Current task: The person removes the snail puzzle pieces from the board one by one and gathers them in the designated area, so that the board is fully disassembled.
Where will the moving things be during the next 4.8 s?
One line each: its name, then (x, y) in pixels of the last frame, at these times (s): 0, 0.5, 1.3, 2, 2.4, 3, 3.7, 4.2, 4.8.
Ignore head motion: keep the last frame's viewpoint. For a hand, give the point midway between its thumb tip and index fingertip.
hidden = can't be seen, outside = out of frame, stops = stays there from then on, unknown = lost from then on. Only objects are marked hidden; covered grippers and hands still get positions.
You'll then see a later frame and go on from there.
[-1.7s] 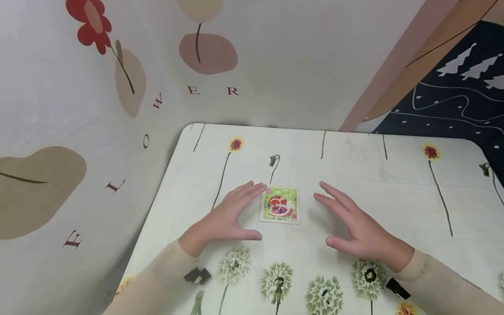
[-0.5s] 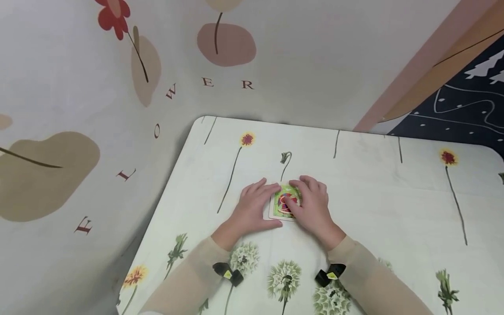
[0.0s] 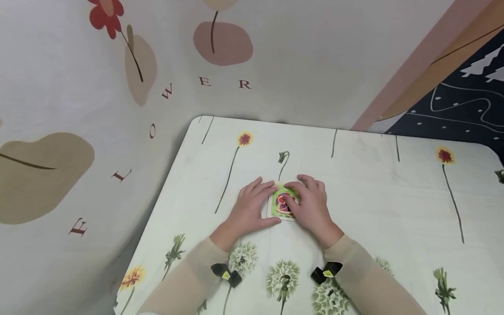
green puzzle piece with pink flower: (277, 188) (277, 188) (277, 188) (277, 188) (277, 188) (277, 188) (278, 188) (282, 185) (302, 189)
right hand: (278, 192) (278, 193) (276, 193) (274, 191) (273, 191) (274, 190) (272, 189) (276, 186) (298, 188)

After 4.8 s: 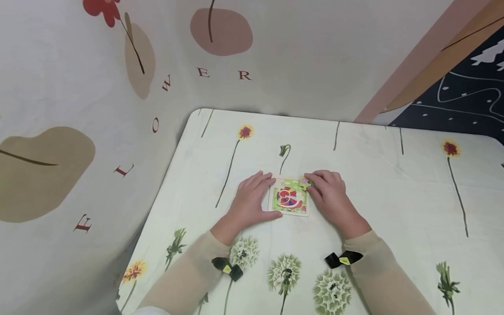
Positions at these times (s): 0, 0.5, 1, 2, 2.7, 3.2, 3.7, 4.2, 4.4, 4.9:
green puzzle piece with pink flower: (304, 183) (315, 183) (317, 183) hidden hidden hidden hidden hidden hidden hidden
right hand: (300, 182) (310, 182) (313, 182) (299, 184) (282, 187) stops

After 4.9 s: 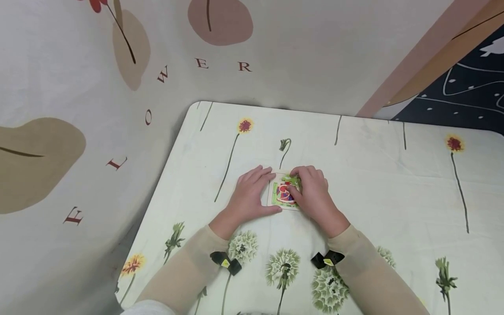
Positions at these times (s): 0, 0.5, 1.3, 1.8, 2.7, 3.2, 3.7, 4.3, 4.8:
green puzzle piece with red tip: (289, 179) (288, 178) (291, 179) (305, 178) (336, 181) stops
right hand: (283, 182) (281, 180) (282, 181) (307, 176) (334, 181) (331, 182) (333, 185) (332, 182) (332, 180)

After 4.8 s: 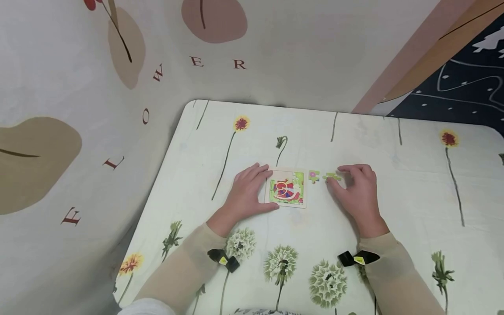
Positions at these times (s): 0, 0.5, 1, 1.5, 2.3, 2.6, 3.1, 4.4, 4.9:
right hand: (329, 176) (301, 178) (291, 179) stops

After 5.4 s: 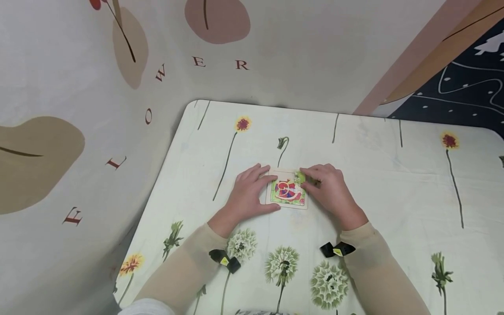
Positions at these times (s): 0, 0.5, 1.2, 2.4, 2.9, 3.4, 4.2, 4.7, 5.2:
green corner puzzle piece: (300, 177) (315, 170) (346, 173) (353, 180) stops
right hand: (294, 178) (310, 170) (343, 173) (350, 180) (353, 173) (327, 175) (277, 185) (271, 186) (271, 188)

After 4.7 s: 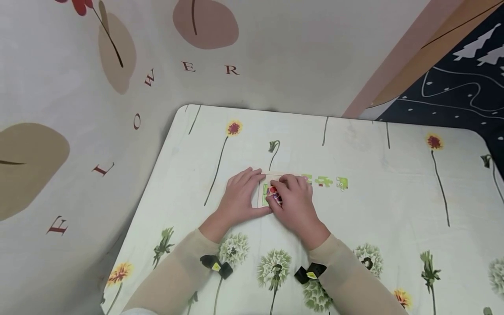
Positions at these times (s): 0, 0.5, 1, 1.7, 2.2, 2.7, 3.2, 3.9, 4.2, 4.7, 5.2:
red and green puzzle piece: (270, 190) (270, 190) (270, 190) (271, 190) (271, 191) (270, 192) (271, 191) (287, 189) (298, 190) (307, 192) (309, 193)
right hand: (263, 190) (263, 191) (263, 192) (263, 191) (261, 193) (261, 192) (262, 192) (279, 192) (290, 193) (298, 193) (301, 194)

